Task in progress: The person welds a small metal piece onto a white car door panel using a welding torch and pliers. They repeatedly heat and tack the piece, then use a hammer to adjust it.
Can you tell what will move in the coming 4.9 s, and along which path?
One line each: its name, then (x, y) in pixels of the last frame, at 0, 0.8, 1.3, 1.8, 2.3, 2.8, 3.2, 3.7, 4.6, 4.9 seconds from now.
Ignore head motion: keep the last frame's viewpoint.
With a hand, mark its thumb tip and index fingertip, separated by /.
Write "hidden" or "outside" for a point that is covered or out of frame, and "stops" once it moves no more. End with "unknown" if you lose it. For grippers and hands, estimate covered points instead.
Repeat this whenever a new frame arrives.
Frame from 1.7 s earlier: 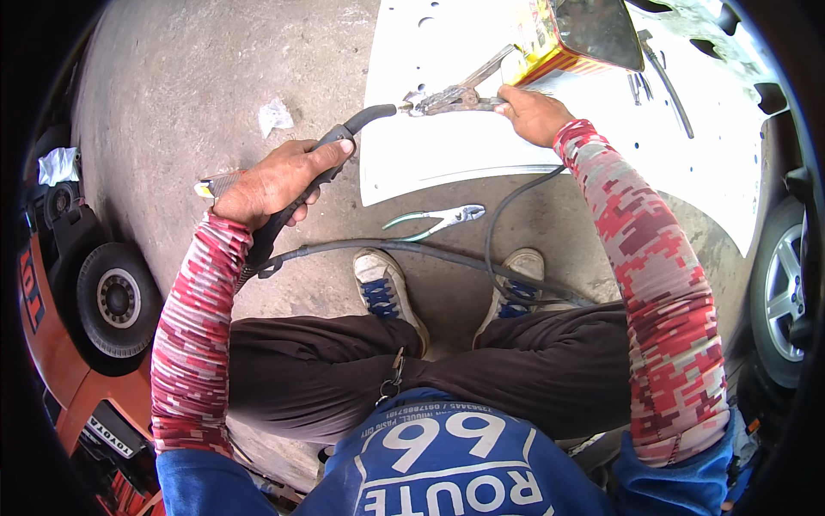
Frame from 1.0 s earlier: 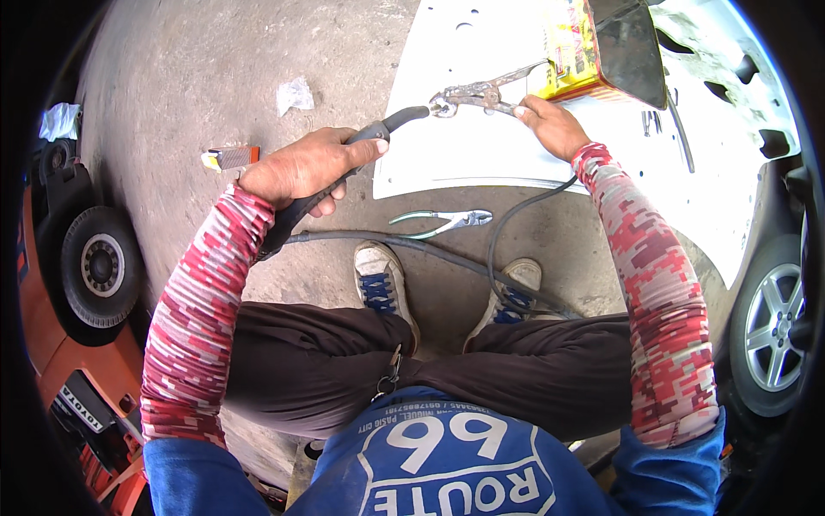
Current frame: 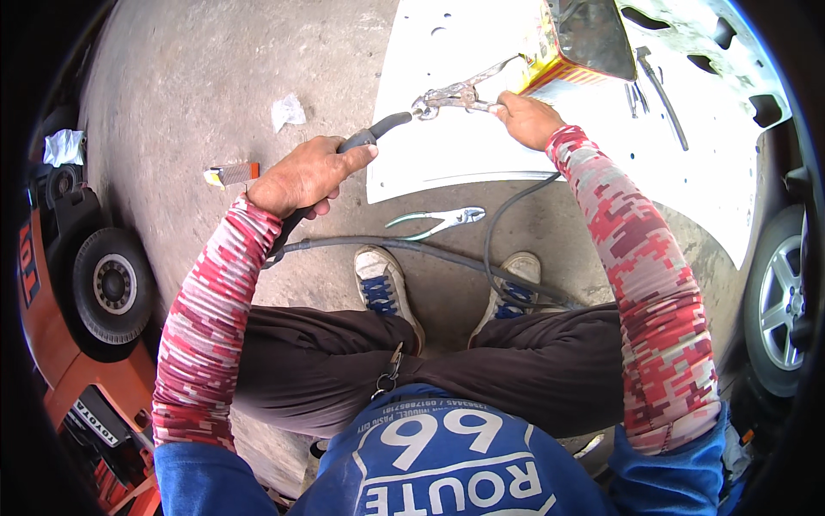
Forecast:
black welding torch: (357, 143) (379, 146) (377, 148) (372, 152) (357, 147) (365, 157) (368, 155) (370, 152) (381, 162) (371, 154)
left hand: (374, 146)/(338, 179) (394, 154)/(360, 179) (393, 152)/(360, 179) (390, 154)/(362, 184) (376, 148)/(346, 176) (382, 160)/(351, 188) (386, 157)/(355, 186) (387, 152)/(354, 185) (391, 176)/(354, 176) (388, 160)/(353, 185)

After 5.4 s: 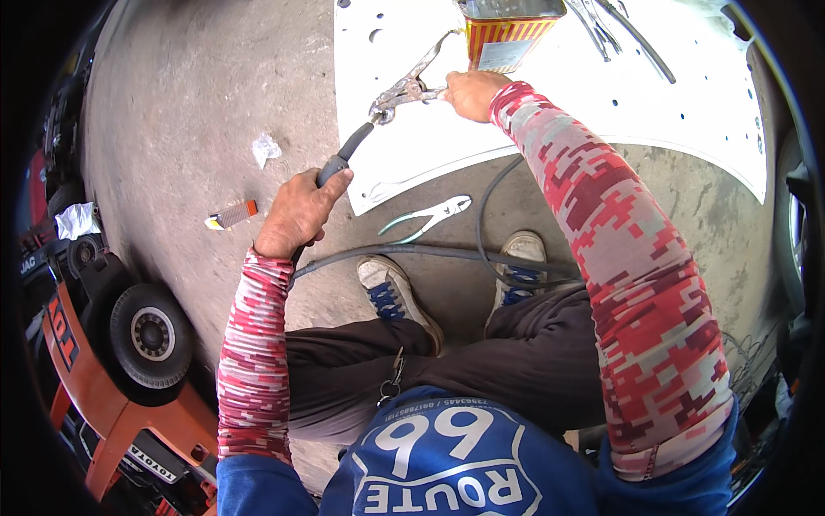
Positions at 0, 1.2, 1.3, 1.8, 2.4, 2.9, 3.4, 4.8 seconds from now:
black welding torch: (333, 169) (332, 171) (332, 171) (333, 169) (332, 167) (333, 167) (336, 169) (261, 224)
left hand: (349, 167)/(328, 203) (344, 174)/(327, 205) (345, 173)/(327, 206) (348, 170)/(328, 202) (348, 168)/(326, 201) (347, 169)/(327, 205) (349, 169)/(330, 208) (275, 225)/(259, 223)

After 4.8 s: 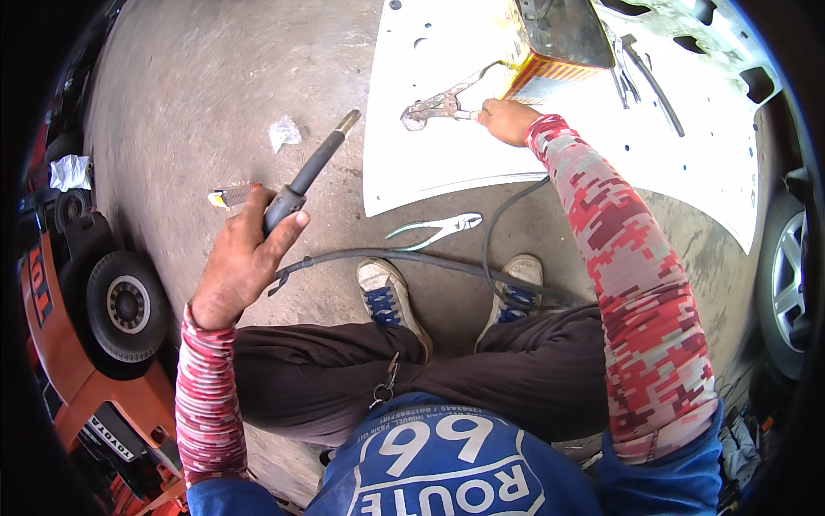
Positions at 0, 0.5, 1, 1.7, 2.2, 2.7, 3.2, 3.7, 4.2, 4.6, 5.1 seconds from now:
black welding torch: (285, 206) (258, 193) (323, 191) (361, 167) (363, 166) (358, 169) (355, 172) (354, 174) (359, 166) (358, 173) (355, 182)
left hand: (304, 211)/(280, 206) (273, 194)/(264, 208) (338, 195)/(312, 217) (378, 173)/(344, 191) (378, 173)/(346, 190) (377, 176)/(342, 194) (372, 180)/(338, 197) (371, 180)/(336, 200) (374, 176)/(339, 188) (373, 183)/(340, 193) (370, 191)/(337, 203)

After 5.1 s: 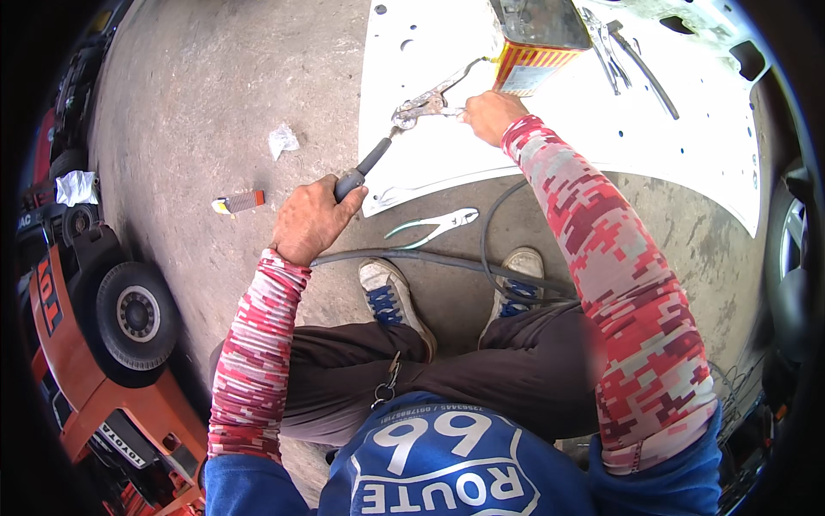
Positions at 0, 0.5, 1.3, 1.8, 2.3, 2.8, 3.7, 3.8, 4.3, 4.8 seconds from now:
black welding torch: (349, 183) (340, 177) (341, 164) (336, 159) (337, 159) (339, 158) (321, 161) (318, 156) (340, 165) (348, 166)
rusty metal ground clamp: (429, 103) (453, 114) (446, 121) (445, 124) (441, 124) (439, 124) (442, 118) (439, 99) (432, 101) (431, 98)
left hand: (364, 191)/(334, 204) (354, 185)/(323, 202) (352, 164)/(330, 198) (348, 161)/(324, 198) (353, 157)/(326, 196) (357, 156)/(329, 194) (340, 160)/(311, 197) (338, 156)/(310, 194) (356, 164)/(329, 199) (362, 166)/(336, 200)
right hand: (463, 117)/(478, 116) (484, 116)/(496, 112) (481, 126)/(494, 120) (480, 129)/(492, 122) (479, 130)/(490, 127) (478, 129)/(487, 127) (479, 126)/(491, 121) (474, 111)/(488, 108) (467, 111)/(483, 108) (468, 108)/(476, 103)

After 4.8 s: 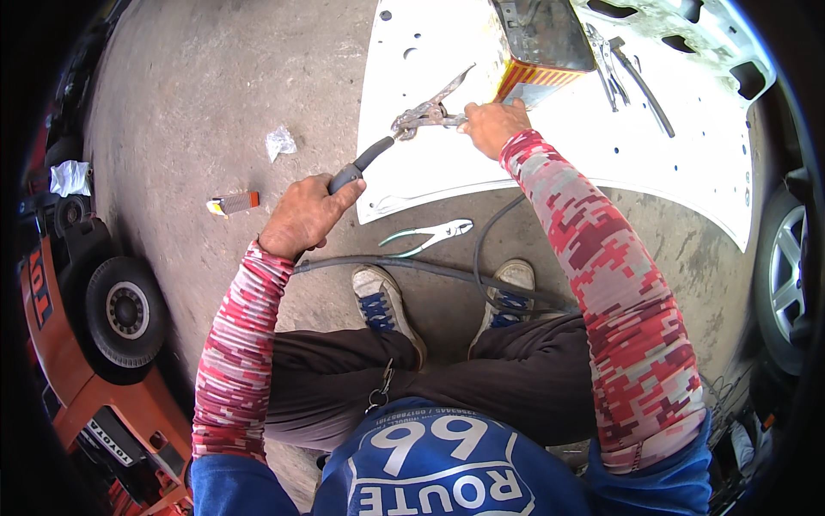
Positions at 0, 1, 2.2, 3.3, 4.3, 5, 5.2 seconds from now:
black welding torch: (346, 178) (361, 193) (359, 197) (346, 213) (303, 200) (320, 200) (322, 191)
rusty metal ground clamp: (431, 112) (436, 115) (435, 115) (435, 117) (429, 113) (410, 109) (409, 68)
left hand: (360, 179)/(332, 212) (370, 200)/(340, 209) (364, 204)/(335, 210) (355, 221)/(330, 210) (323, 208)/(285, 209) (333, 203)/(298, 210) (322, 200)/(288, 209)
right hand: (467, 124)/(475, 119) (468, 127)/(471, 128) (459, 131)/(467, 120) (462, 130)/(475, 127) (472, 127)/(486, 124) (461, 141)/(466, 125) (509, 155)/(524, 153)

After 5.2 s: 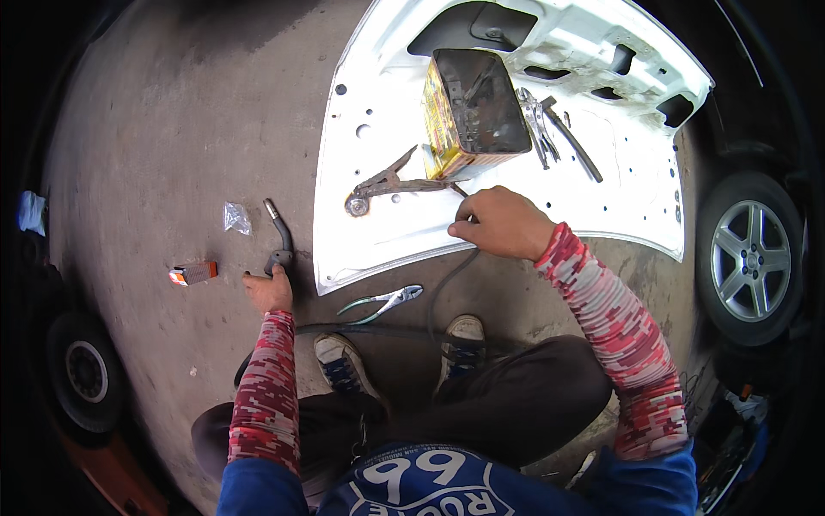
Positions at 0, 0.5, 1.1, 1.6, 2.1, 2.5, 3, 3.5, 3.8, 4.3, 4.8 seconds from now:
black welding torch: (278, 261) (263, 162) stops
yellow and red rectangular tin can: (474, 114) (468, 116) (456, 145) (429, 139) (431, 124) (421, 141) (415, 156) (426, 162) (419, 167) stops
small clear plastic bag: (236, 218) (236, 218) (233, 202) (229, 192) stops
left hand: (275, 266)/(243, 275) (269, 238)/(249, 234) (250, 195)/(243, 195) (464, 149)/(463, 129) (449, 198)/(442, 193) (446, 199)/(436, 189) (441, 135)/(389, 124) (459, 171)/(448, 170) (436, 158)/(422, 158) (411, 134)/(415, 143) (411, 132)/(403, 137)
right hand: (455, 228)/(468, 222) (506, 159)/(499, 154) (490, 197)/(499, 160) (482, 198)/(487, 157) (489, 170)/(481, 139) (484, 186)/(476, 151) (482, 200)/(475, 158) (490, 198)/(479, 156) (487, 208)/(479, 161) (481, 214)/(473, 163) (477, 201)/(474, 166)

